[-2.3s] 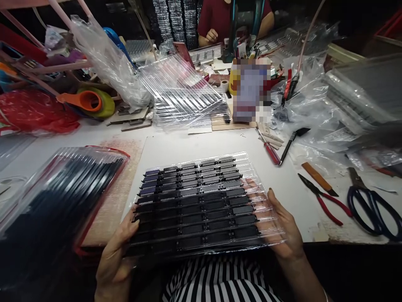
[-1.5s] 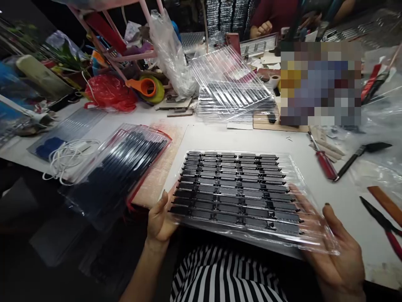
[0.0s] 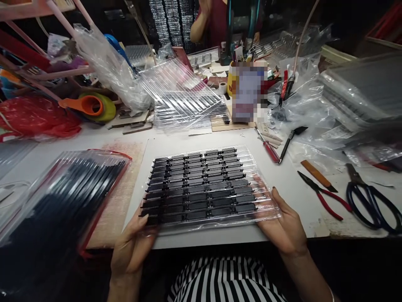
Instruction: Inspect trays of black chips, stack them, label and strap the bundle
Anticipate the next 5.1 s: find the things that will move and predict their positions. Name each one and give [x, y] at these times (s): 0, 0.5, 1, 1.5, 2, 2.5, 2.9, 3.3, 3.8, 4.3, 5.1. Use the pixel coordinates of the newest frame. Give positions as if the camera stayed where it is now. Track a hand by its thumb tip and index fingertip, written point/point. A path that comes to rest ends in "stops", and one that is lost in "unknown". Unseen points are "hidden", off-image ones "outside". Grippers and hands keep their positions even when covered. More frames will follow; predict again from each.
clear tray of black chips: [202, 190] [202, 192] [204, 190] [200, 186] [200, 181] [202, 182] [200, 183] [200, 182] [199, 182] [202, 180] [203, 183]
left hand: [148, 214]/[145, 191] [149, 216]/[147, 191] [149, 214]/[151, 193] [151, 213]/[148, 191] [139, 208]/[143, 190] [140, 211]/[145, 197] [137, 211]/[144, 201] [136, 209]/[147, 199] [138, 210]/[149, 201] [137, 209]/[147, 197] [140, 207]/[149, 198]
right hand: [270, 187]/[256, 175] [272, 191]/[257, 180] [276, 197]/[262, 184] [273, 194]/[260, 181] [270, 193]/[257, 179] [271, 192]/[255, 183] [272, 195]/[255, 186] [272, 195]/[255, 190] [273, 196]/[257, 194] [277, 198]/[258, 195] [282, 201]/[258, 206]

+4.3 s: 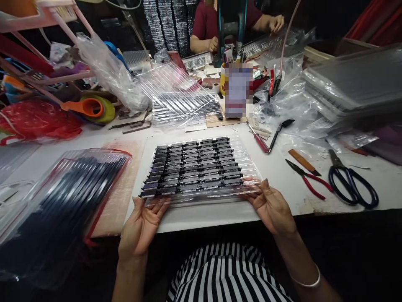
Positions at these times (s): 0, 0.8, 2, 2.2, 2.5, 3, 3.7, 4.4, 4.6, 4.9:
clear tray of black chips: [197, 168] [197, 171] [186, 196] [185, 203] [199, 196] [196, 187] [197, 181] [195, 179] [193, 178] [189, 176]
left hand: [138, 197]/[147, 185] [141, 195]/[149, 186] [155, 235]/[148, 212] [149, 209]/[138, 190] [195, 158]/[191, 141] [134, 207]/[125, 189] [144, 175]/[138, 161] [140, 173]/[137, 164] [136, 175]/[134, 165] [125, 176]/[121, 165]
right hand: [263, 179]/[248, 178] [266, 180]/[247, 188] [239, 169]/[233, 161] [233, 194]/[226, 185] outside/[146, 267] [263, 178]/[256, 169] [251, 173]/[246, 161] [238, 158]/[232, 152] [237, 155]/[235, 151] [246, 153]/[242, 152]

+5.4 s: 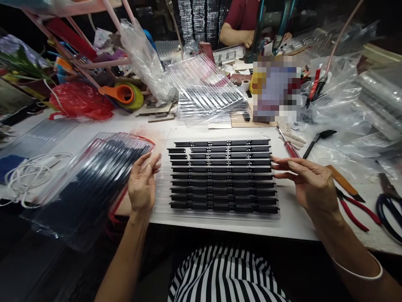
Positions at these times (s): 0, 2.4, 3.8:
clear tray of black chips: [219, 178] [226, 195] [226, 195]
empty clear ribbed plastic tray: [94, 185] [220, 182] [162, 183]
left hand: [152, 164]/[151, 154] [109, 210]/[125, 208] [135, 192]/[142, 183]
right hand: [289, 162]/[281, 160] [291, 194]/[285, 166] [271, 205]/[261, 192]

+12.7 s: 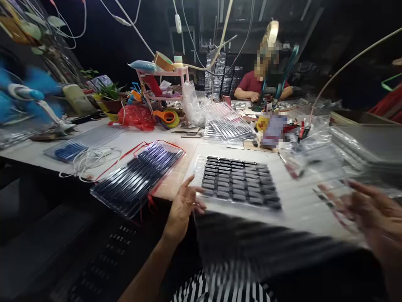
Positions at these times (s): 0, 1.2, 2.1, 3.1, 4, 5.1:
empty clear ribbed plastic tray: [276, 210] [236, 178] [230, 176] [231, 178] [235, 181] [236, 181]
left hand: [197, 193]/[196, 178] [203, 164]/[200, 159] [198, 164]/[194, 159] [202, 164]/[200, 158] [229, 173]/[224, 160] [229, 174]/[228, 163]

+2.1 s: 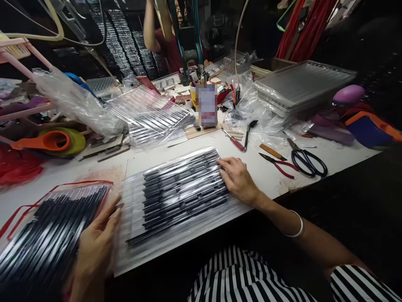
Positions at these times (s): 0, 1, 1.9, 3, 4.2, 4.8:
empty clear ribbed plastic tray: [176, 196] [181, 194] [186, 194] [187, 194] stops
left hand: [125, 206]/[121, 196] [133, 200]/[131, 189] [174, 190]/[166, 174] [175, 192]/[172, 175] [158, 193]/[152, 178] [160, 196]/[148, 179]
right hand: [220, 171]/[214, 162] [227, 167]/[219, 159] [198, 194]/[192, 169] [198, 197]/[194, 171] [198, 195]/[190, 175] unknown

